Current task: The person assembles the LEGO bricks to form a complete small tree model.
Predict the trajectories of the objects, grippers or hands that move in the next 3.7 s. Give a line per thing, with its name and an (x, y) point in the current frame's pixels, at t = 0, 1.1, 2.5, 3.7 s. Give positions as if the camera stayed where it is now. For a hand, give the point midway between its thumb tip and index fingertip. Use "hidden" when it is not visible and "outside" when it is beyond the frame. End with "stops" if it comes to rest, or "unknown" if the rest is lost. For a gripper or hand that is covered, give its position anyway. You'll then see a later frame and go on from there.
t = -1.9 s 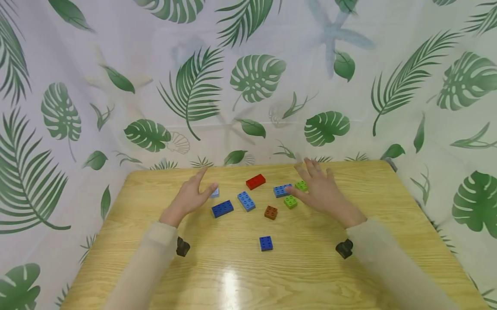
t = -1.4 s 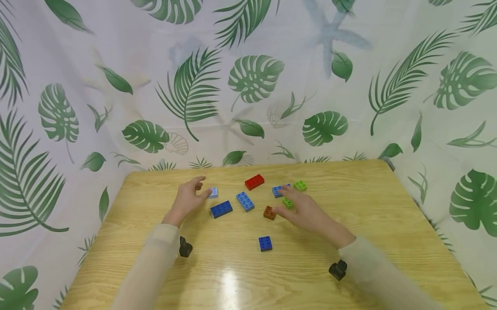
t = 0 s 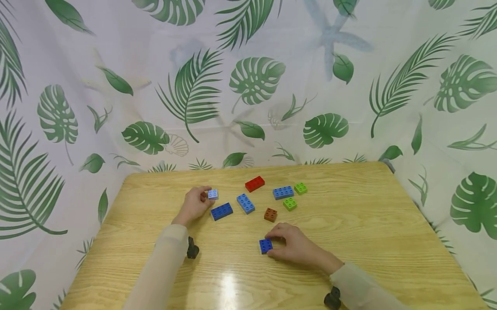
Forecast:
small pale blue square brick: (213, 194) (228, 203) (262, 240) (266, 242)
left hand: (223, 191) (239, 200) (269, 234) (272, 238)

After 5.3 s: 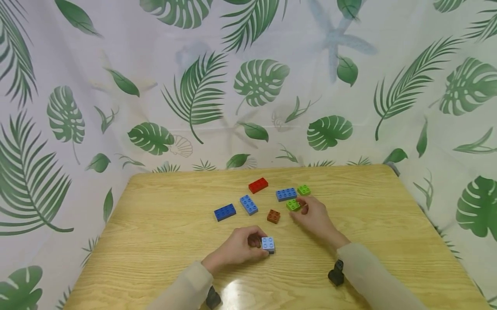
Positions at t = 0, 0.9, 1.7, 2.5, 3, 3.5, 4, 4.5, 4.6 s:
small lime green square brick: (293, 205) (293, 204) (275, 227) (269, 240) stops
left hand: (274, 239) (274, 239) (274, 240) (273, 241) (274, 241) (274, 241) (273, 238) (243, 205) (240, 203)
right hand: (297, 201) (299, 201) (282, 222) (277, 234) stops

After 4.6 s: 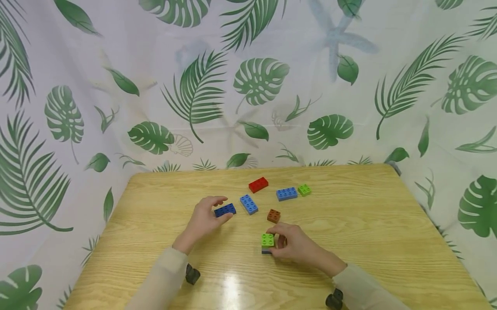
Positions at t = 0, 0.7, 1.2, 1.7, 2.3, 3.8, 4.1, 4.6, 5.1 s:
long dark blue brick: (225, 211) (225, 211) (226, 212) (234, 216) (247, 228) (255, 239) stops
left hand: (240, 203) (238, 206) (239, 208) (246, 213) (258, 223) (266, 234) (266, 234) (269, 232) (270, 231)
right hand: (274, 235) (274, 236) (274, 235) (274, 235) (274, 235) (275, 235) (275, 235) (276, 234) (294, 202)

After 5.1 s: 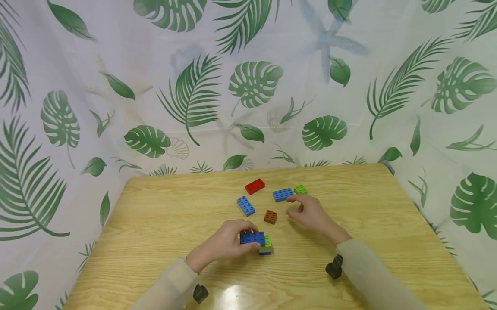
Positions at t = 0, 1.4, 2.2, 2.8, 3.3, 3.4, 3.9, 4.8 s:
long medium blue brick: (283, 195) (280, 194) (281, 198) (279, 212) (278, 225) (277, 228) (276, 234) (277, 234)
right hand: (291, 202) (290, 192) (290, 196) (290, 209) (288, 221) (288, 223) (287, 228) (285, 228)

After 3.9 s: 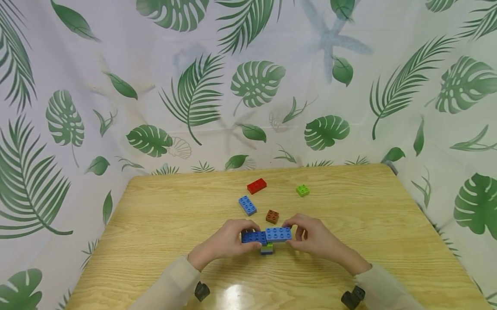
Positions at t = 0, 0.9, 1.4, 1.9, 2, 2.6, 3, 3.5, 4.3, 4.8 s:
left hand: (268, 232) (268, 231) (268, 232) (268, 231) (268, 231) (268, 232) (268, 233) (268, 228) (254, 198) (256, 201)

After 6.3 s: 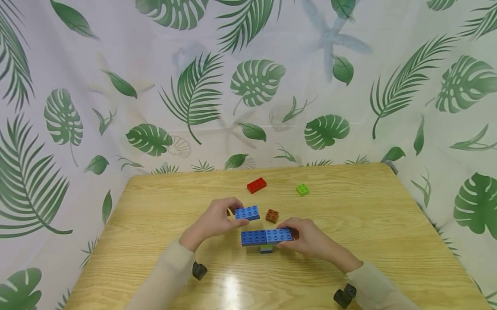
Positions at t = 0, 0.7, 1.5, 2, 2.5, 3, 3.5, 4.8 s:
long medium blue brick: (247, 214) (257, 230) (259, 233) stops
left hand: (254, 212) (263, 227) (266, 230) (266, 231) (266, 231) (266, 232) (270, 228) (271, 228)

